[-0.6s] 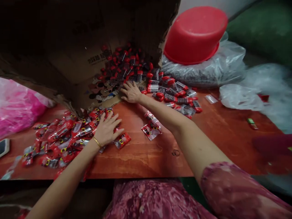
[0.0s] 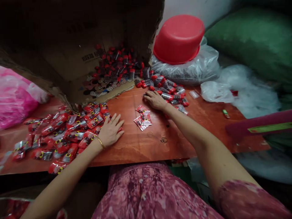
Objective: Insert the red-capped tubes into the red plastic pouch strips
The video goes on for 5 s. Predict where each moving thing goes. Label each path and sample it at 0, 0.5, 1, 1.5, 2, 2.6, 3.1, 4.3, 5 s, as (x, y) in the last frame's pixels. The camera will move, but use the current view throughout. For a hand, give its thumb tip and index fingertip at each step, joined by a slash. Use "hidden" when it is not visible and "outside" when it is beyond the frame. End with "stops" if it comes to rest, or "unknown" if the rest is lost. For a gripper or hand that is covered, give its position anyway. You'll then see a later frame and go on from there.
clear tube with red cap: hidden (175, 122) (175, 122) (175, 122) (175, 122) (175, 122) (174, 122) (155, 121) (147, 118)
red printed plastic pouch: hidden hidden hidden hidden (145, 109) (151, 111) (146, 113) (145, 111) (138, 113)
left hand: (124, 131)/(124, 122) (145, 129)/(146, 123) (142, 122)/(141, 118) (146, 111)/(145, 111) (145, 109)/(146, 106) (154, 113)/(151, 117) (147, 111)/(146, 114) (152, 112)/(150, 113) (146, 109)/(145, 112)
right hand: (146, 101)/(143, 98) (143, 111)/(144, 112) (144, 110)/(143, 110) (150, 112)/(148, 112) (148, 107)/(145, 110) (154, 114)/(152, 121) (177, 124)/(177, 118) (152, 125)/(153, 116) (144, 122)/(144, 113)

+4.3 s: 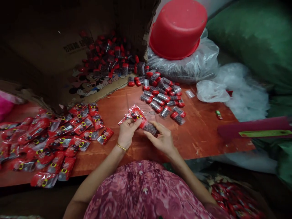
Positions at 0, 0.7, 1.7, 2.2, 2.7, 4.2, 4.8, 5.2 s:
clear tube with red cap: (148, 127) (139, 123) (132, 120) hidden hidden hidden hidden hidden
red printed plastic pouch: (137, 117) (130, 118) (130, 118) hidden hidden hidden hidden hidden
clear tube with red cap: (165, 112) (165, 112) (165, 112) (165, 112) (165, 112) (165, 111) (163, 124) (156, 130)
red printed plastic pouch: hidden hidden hidden (135, 111) (136, 112) (145, 114) (141, 115) (143, 119)
left hand: (144, 119)/(142, 119) (138, 115)/(138, 117) (139, 118)/(139, 119) (64, 118)/(77, 114) (139, 112)/(136, 107) (146, 114)/(143, 117) (141, 115)/(141, 118) (144, 118)/(142, 123)
right hand: (145, 131)/(146, 121) (136, 128)/(137, 117) (138, 126)/(136, 124) (134, 113)/(135, 110) (141, 112)/(141, 111) (163, 114)/(168, 113) (167, 128)/(162, 127) (159, 132)/(156, 133)

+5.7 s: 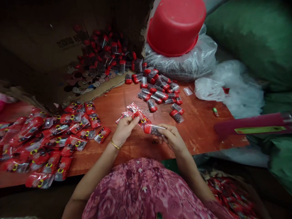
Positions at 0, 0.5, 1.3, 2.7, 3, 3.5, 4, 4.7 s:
clear tube with red cap: (153, 130) (148, 124) (138, 121) hidden hidden hidden hidden hidden
red printed plastic pouch: (141, 119) (138, 116) (133, 115) hidden hidden hidden hidden hidden
clear tube with red cap: (177, 116) (177, 116) (177, 116) (166, 115) (167, 117) (167, 117) (167, 117) (165, 118)
red printed plastic pouch: hidden hidden hidden (134, 109) (134, 109) (139, 111) (142, 112) (141, 114)
left hand: (141, 118)/(139, 124) (146, 119)/(142, 118) (137, 117)/(138, 123) (138, 109)/(138, 106) (136, 110)/(138, 110) (141, 113)/(143, 107) (142, 112)/(143, 115) (139, 111)/(138, 114)
right hand: (156, 129)/(156, 133) (151, 124)/(149, 126) (140, 124)/(139, 126) (163, 117)/(167, 112) (165, 117)/(167, 113) (142, 111)/(140, 113) (147, 112)/(144, 118) (164, 121)/(163, 118)

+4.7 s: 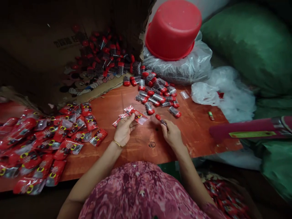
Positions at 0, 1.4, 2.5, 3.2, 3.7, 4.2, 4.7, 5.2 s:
clear tube with red cap: (162, 120) (133, 123) hidden hidden hidden hidden hidden hidden
red printed plastic pouch: (138, 117) (129, 117) hidden hidden hidden hidden hidden hidden
red pouch with tube inside: hidden hidden (81, 124) (75, 124) (91, 116) (101, 116) stops
red pouch with tube inside: (99, 137) (99, 137) (99, 137) (99, 137) (99, 137) (90, 136) (92, 133) (82, 139)
left hand: (136, 113)/(136, 116) (133, 120)/(136, 123) (69, 135)/(64, 134) (59, 133)/(73, 136) (82, 125)/(85, 120) (84, 132)/(92, 132) (94, 135)/(96, 132) (76, 136)/(61, 125)
right hand: (161, 124)/(160, 120) (137, 125)/(137, 121) (74, 129)/(80, 122) (73, 118)/(79, 112) (83, 124)/(90, 126) (84, 132)/(91, 131) (91, 129)/(97, 136) (76, 138)/(85, 141)

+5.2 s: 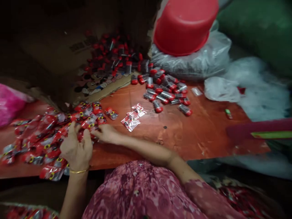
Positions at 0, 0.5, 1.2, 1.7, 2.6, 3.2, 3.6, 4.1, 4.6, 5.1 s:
clear tube with red cap: (158, 106) (158, 106) (158, 106) (158, 106) (162, 124) (157, 128) (154, 124) (144, 122) (140, 121) (137, 119)
red printed plastic pouch: hidden hidden (138, 115) (142, 116) (141, 115) (145, 118) (142, 114) (134, 113) (132, 112) (130, 113)
red pouch with tube inside: (95, 134) (104, 136) stops
left hand: (90, 130)/(78, 120) (103, 126)/(99, 115) (132, 116)/(133, 114) (138, 116)/(142, 122) (140, 113)/(139, 116) (144, 116)/(143, 120) (149, 118)/(146, 118) (142, 114)/(142, 118) (141, 114)/(142, 116) (137, 115)/(139, 121)
right hand: (90, 132)/(97, 135) (153, 106)/(153, 101) (144, 119)/(142, 118) (145, 116)/(144, 122) (164, 129)/(163, 119) (157, 133)/(157, 124) (151, 129)/(153, 121) (143, 126)/(143, 118) (137, 126)/(138, 117) (135, 123)/(136, 113)

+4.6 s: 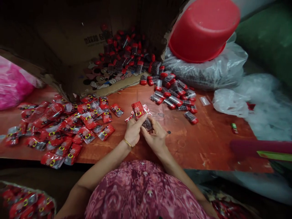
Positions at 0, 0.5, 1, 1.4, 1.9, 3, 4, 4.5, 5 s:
clear tube with red cap: (146, 122) (142, 119) (129, 118) (108, 113) hidden hidden hidden hidden hidden
red printed plastic pouch: (139, 111) (136, 112) (127, 114) (107, 111) hidden (105, 133) stops
clear tube with red cap: hidden hidden (155, 99) (155, 99) (161, 110) (172, 117) (172, 117) (175, 122) (164, 130)
red printed plastic pouch: hidden hidden hidden hidden (138, 117) (149, 114) (151, 112) (154, 114) (156, 117)
left hand: (149, 115)/(148, 117) (145, 115)/(145, 122) (137, 115)/(138, 120) (115, 114)/(112, 122) (116, 112)/(115, 109) (146, 109)/(147, 108) (152, 112)/(148, 115) (151, 112)/(149, 115) (155, 116)/(153, 121)
right hand: (142, 126)/(144, 117) (140, 123)/(142, 114) (136, 122)/(137, 121) (126, 115)/(128, 119) (163, 108)/(158, 105) (156, 114)/(152, 113) (162, 112)/(161, 109) (175, 127)/(175, 122) (171, 131)/(166, 128)

